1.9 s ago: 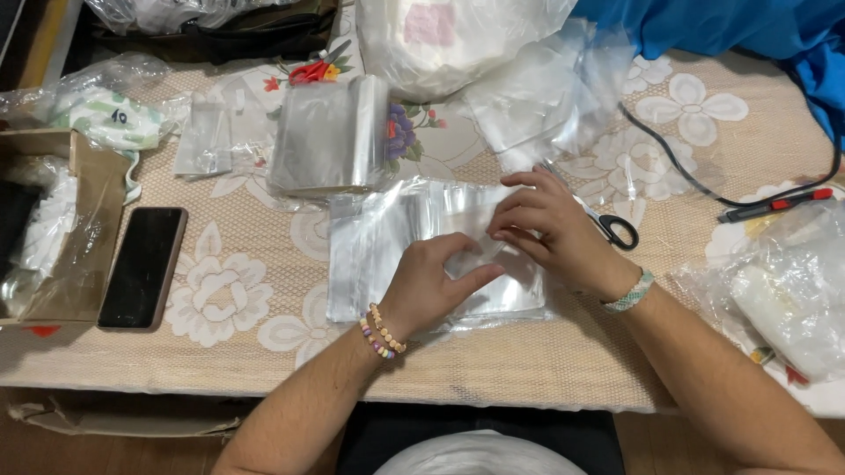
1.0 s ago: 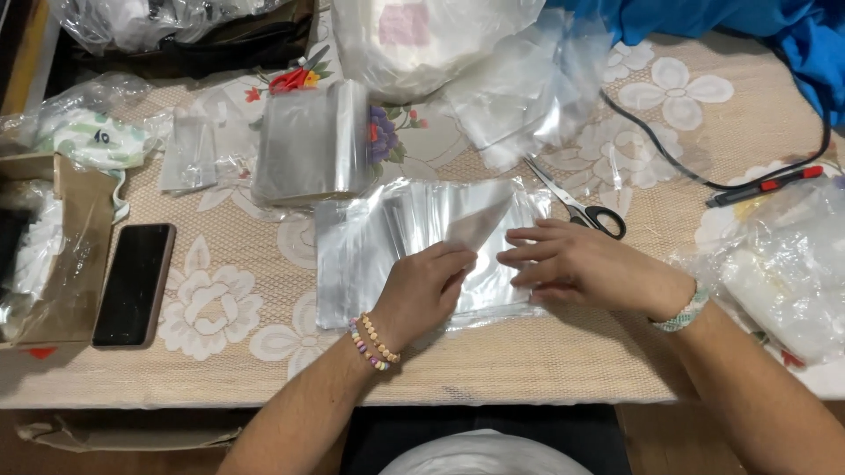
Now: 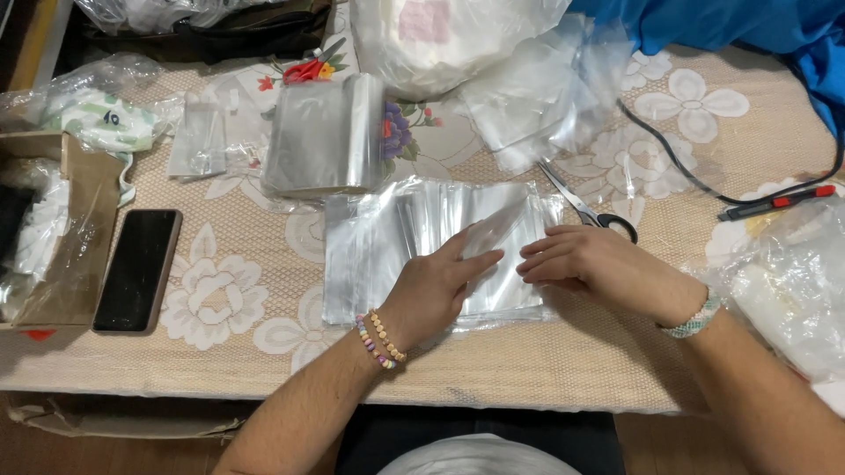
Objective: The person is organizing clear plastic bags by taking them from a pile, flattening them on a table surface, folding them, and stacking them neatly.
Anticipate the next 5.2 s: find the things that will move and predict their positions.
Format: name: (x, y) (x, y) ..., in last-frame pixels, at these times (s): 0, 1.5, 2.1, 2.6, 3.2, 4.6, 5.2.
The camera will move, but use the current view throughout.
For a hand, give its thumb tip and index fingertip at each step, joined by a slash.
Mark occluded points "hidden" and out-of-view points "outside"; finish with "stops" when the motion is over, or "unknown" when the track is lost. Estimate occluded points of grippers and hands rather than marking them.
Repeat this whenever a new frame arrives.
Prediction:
left hand: (471, 276)/(497, 251) (501, 294)/(483, 270) (483, 276)/(472, 278) (486, 264)/(472, 275) (486, 261)/(466, 269) (482, 265)/(474, 265) (488, 273)/(492, 250)
right hand: (538, 290)/(524, 286) (516, 264)/(521, 253) (526, 266)/(527, 259) (515, 274)/(515, 264) (518, 266)/(515, 259) (523, 272)/(512, 251) (517, 261)/(497, 241)

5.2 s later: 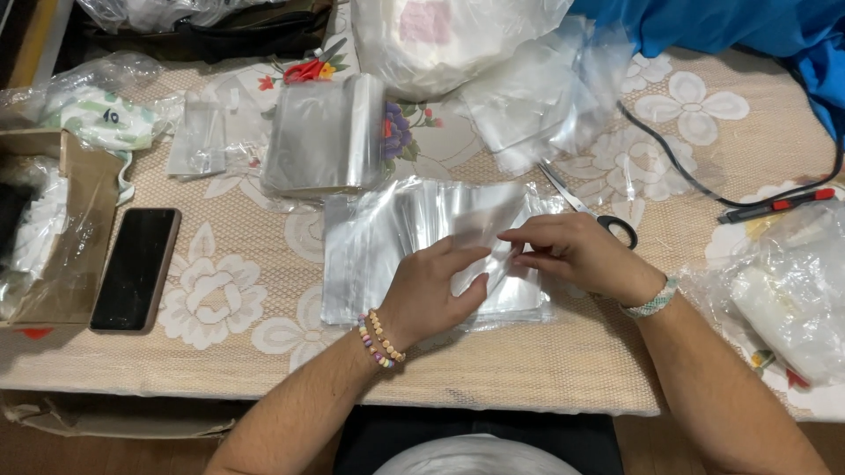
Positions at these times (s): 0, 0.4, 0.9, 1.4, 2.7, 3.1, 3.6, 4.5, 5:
left hand: (486, 273)/(491, 250) (480, 270)/(485, 261) (470, 265)/(483, 266) (481, 269)/(478, 270) (495, 280)/(484, 269) (483, 269)/(481, 271) (463, 264)/(472, 263) (500, 295)/(486, 272) (484, 274)/(476, 275)
right hand: (516, 261)/(496, 241) (517, 258)/(494, 225) (516, 259)/(513, 249) (512, 270)/(512, 260) (519, 269)/(524, 262) (515, 249)/(516, 239) (530, 283)/(523, 280) (507, 269)/(506, 264) (518, 279)/(516, 235)

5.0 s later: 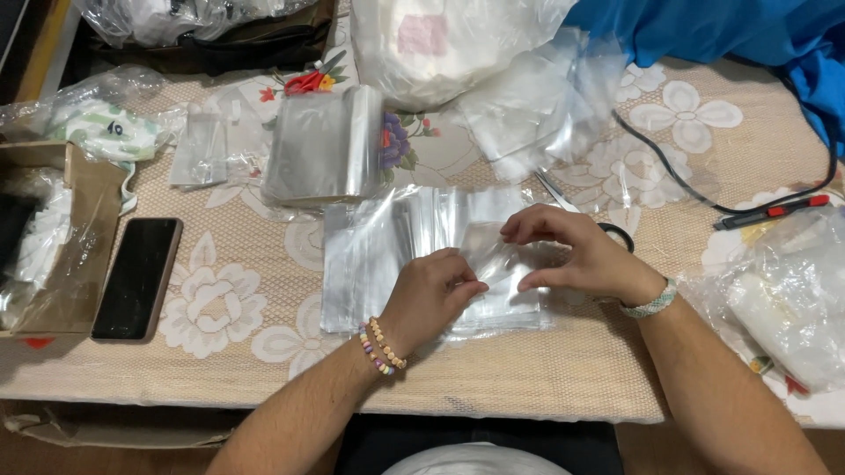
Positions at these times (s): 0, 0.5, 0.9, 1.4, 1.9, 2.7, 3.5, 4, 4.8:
left hand: (482, 282)/(474, 283) (487, 271)/(465, 286) (473, 279)/(477, 243) (481, 284)/(514, 261) (471, 295)/(483, 287) (502, 305)/(482, 277) (470, 281)/(478, 267) (465, 295)/(502, 281) (478, 280)/(479, 275)
right hand: (516, 287)/(513, 243) (512, 265)/(509, 262) (496, 267)/(499, 210) (498, 248)/(499, 228) (502, 251)/(497, 246) (517, 282)/(512, 283) (532, 297)/(520, 280) (518, 283)/(511, 280) (525, 294)/(524, 278)

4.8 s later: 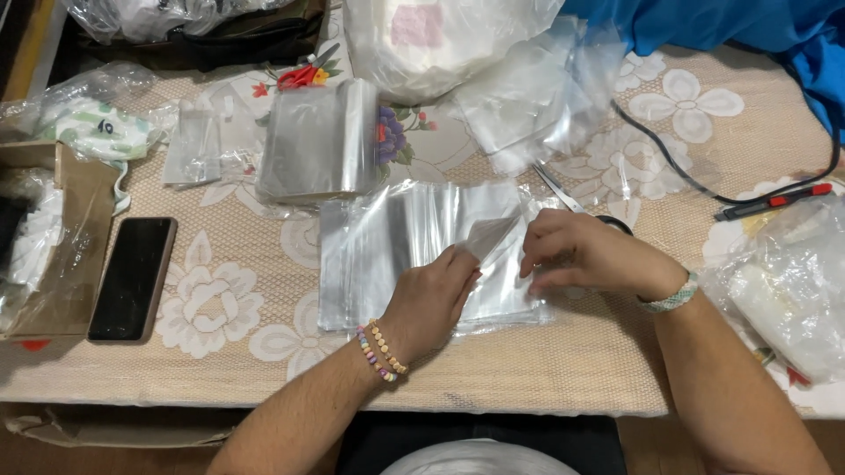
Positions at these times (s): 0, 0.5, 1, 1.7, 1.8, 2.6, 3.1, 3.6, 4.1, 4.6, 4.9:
left hand: (475, 276)/(476, 270) (479, 288)/(485, 280) (487, 294)/(479, 289) (467, 286)/(484, 287) (472, 289)/(483, 287) (483, 291)/(467, 292) (486, 272)/(470, 286) (474, 274)/(481, 250) (480, 286)/(494, 276) (485, 282)/(478, 284) (486, 274)/(478, 283)
right hand: (523, 289)/(521, 273) (518, 287)/(519, 283) (509, 262)/(509, 262) (516, 291)/(516, 281) (519, 304)/(512, 284) (514, 283)/(514, 260) (518, 277)/(519, 271) (522, 277)/(521, 264) (499, 280)/(501, 273) (501, 265)/(497, 264) (510, 271)/(509, 256)

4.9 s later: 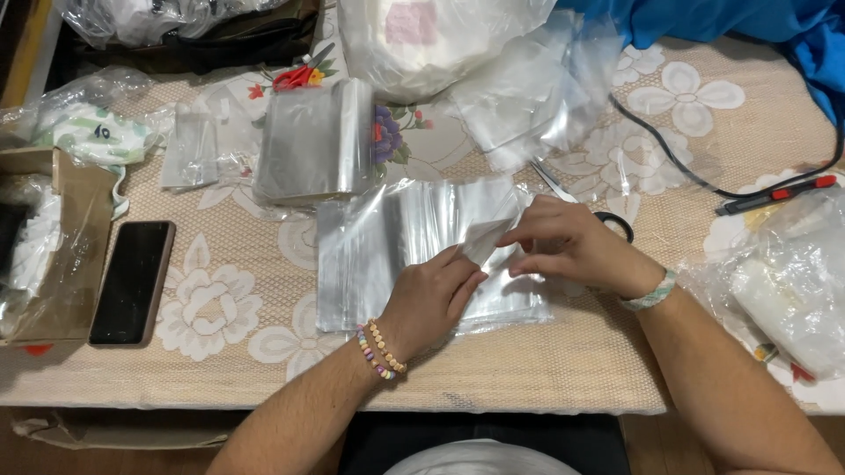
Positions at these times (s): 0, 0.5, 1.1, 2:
left hand: (483, 273)/(475, 282) (486, 276)/(476, 280) (472, 278)/(477, 270) (467, 280)/(471, 288)
right hand: (508, 269)/(506, 254) (499, 271)/(497, 265) (522, 291)/(509, 266) (500, 272)/(500, 267)

